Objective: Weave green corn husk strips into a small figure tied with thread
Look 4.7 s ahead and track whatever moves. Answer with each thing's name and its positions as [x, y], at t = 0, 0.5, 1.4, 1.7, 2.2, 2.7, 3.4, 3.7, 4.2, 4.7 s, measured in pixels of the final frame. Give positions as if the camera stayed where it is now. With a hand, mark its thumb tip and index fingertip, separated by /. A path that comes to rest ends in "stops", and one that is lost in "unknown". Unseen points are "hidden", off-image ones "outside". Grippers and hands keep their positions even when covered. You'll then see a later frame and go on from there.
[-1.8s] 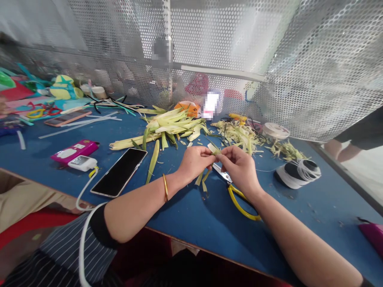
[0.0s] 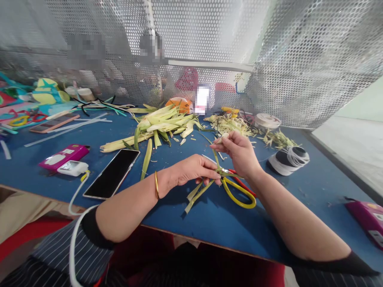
woven green corn husk strips: [218, 169] [212, 160] [203, 148] stops
left hand: [222, 178]/[221, 183] [218, 159]/[216, 166] [213, 152]/[205, 154] [210, 152]/[209, 152] [210, 151]/[208, 151] [208, 154]/[211, 151] [207, 150]/[210, 151] [205, 147]/[207, 146] [210, 148]/[205, 148] [211, 149]/[205, 146]
right hand: [220, 136]/[226, 142] [220, 143]/[218, 138] [206, 163]/[201, 163] [206, 166]/[206, 170] [204, 168]/[205, 172] [202, 164]/[199, 165] [197, 176]/[196, 177] [205, 154]/[210, 161] [210, 159]/[210, 169] [214, 162]/[210, 170]

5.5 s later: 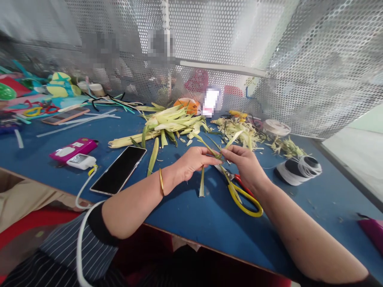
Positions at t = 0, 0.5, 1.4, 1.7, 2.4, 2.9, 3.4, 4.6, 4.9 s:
woven green corn husk strips: [218, 156] [221, 158] [221, 163] [222, 164] [216, 152] [217, 152] [213, 148] [211, 147] [210, 146]
left hand: [225, 163]/[222, 159] [224, 162]/[221, 160] [228, 170]/[223, 170] [229, 169]/[223, 174] [219, 156]/[222, 154] [222, 154]/[220, 154] [217, 150]/[217, 150] [212, 148]/[212, 148] [211, 145]/[211, 147]
right hand: [220, 150]/[225, 158] [222, 151]/[225, 156] [216, 155]/[221, 159] [217, 154]/[222, 159] [210, 162]/[209, 170] [211, 164]/[210, 171] [208, 164]/[210, 173] [218, 156]/[217, 164] [218, 155]/[217, 162]

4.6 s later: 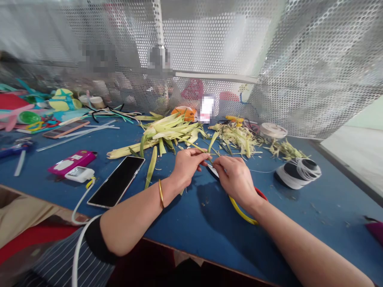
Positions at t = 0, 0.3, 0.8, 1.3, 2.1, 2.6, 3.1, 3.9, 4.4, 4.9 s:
woven green corn husk strips: [208, 154] [208, 153] [215, 163] [215, 167] [217, 172] [210, 157] [214, 150] [221, 168] [214, 157] [215, 160]
left hand: [210, 155]/[210, 154] [209, 152]/[209, 154] [222, 163]/[216, 167] [220, 170]/[217, 173] [225, 178]/[222, 183] [213, 158]/[211, 161] [215, 152]/[213, 156] [224, 170]/[224, 174] [218, 159]/[220, 157] [219, 162]/[218, 158]
right hand: [216, 163]/[215, 171] [216, 162]/[215, 169] [220, 156]/[221, 160] [218, 154]/[223, 167] [216, 159]/[219, 165] [211, 165]/[215, 173] [215, 161]/[218, 171] [221, 159]/[226, 168] [219, 165]/[219, 171] [216, 171]/[214, 176]

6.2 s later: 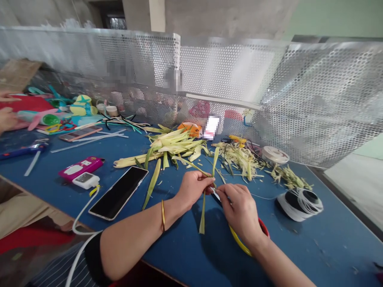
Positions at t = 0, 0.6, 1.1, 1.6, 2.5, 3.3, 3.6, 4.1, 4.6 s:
woven green corn husk strips: [212, 179] [220, 187] [220, 191] [214, 180] [212, 178] [220, 187] [219, 193] [220, 194] [212, 179]
left hand: [216, 178]/[214, 181] [225, 183]/[223, 193] [226, 191]/[218, 198] [214, 175]/[214, 180] [216, 178]/[213, 180] [224, 187]/[223, 191] [224, 194]/[223, 198] [222, 195]/[221, 200] [215, 179]/[215, 182]
right hand: [219, 190]/[218, 198] [223, 182]/[222, 189] [223, 183]/[229, 193] [235, 174]/[229, 178] [217, 191]/[220, 188] [224, 180]/[225, 190] [224, 182]/[227, 193] [242, 174]/[243, 181] [228, 180]/[228, 188]

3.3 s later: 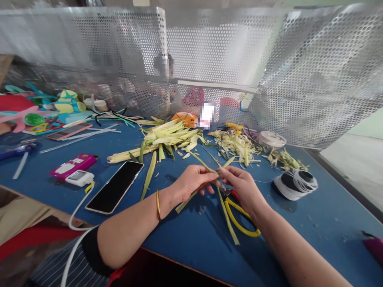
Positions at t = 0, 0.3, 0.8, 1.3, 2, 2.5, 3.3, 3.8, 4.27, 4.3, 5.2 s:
woven green corn husk strips: [216, 175] [215, 180] [217, 182] [208, 168] [197, 157] [201, 158] [227, 171] [217, 172] [219, 175] [220, 176] [216, 181]
left hand: [220, 175]/[220, 178] [220, 181]/[220, 185] [219, 182]/[218, 186] [211, 167]/[211, 170] [200, 157]/[199, 158] [202, 159]/[204, 157] [214, 161]/[218, 171] [217, 174]/[217, 167] [221, 178]/[223, 178] [222, 180]/[223, 180] [223, 185]/[221, 191]
right hand: [220, 167]/[221, 177] [219, 169]/[224, 179] [237, 160]/[239, 167] [224, 167]/[224, 175] [225, 173]/[228, 184] [238, 160]/[235, 159] [243, 156]/[238, 163] [226, 163]/[224, 171] [226, 163]/[225, 170] [226, 163]/[225, 171] [221, 168]/[222, 174]

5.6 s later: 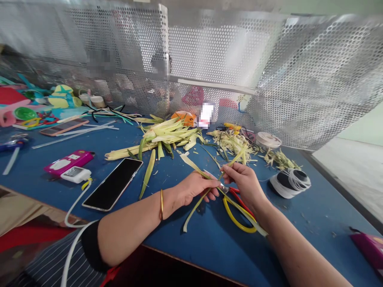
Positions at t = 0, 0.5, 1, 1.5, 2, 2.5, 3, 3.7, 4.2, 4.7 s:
woven green corn husk strips: [217, 180] [220, 183] [230, 188] [216, 174] [218, 193] [202, 168] [208, 172] [215, 176] [214, 169] [205, 164]
left hand: [224, 183]/[222, 188] [224, 188]/[226, 189] [228, 190]/[237, 189] [219, 174]/[219, 181] [230, 200]/[223, 211] [204, 160]/[209, 165] [213, 162]/[216, 172] [220, 176]/[218, 177] [219, 173]/[217, 171] [211, 168]/[210, 168]
right hand: [222, 165]/[222, 172] [231, 160]/[232, 167] [234, 160]/[234, 166] [237, 159]/[238, 161] [214, 177]/[215, 184] [210, 183]/[208, 189] [210, 187]/[202, 190] [220, 168]/[222, 177] [218, 168]/[220, 178] [214, 179]/[204, 172]

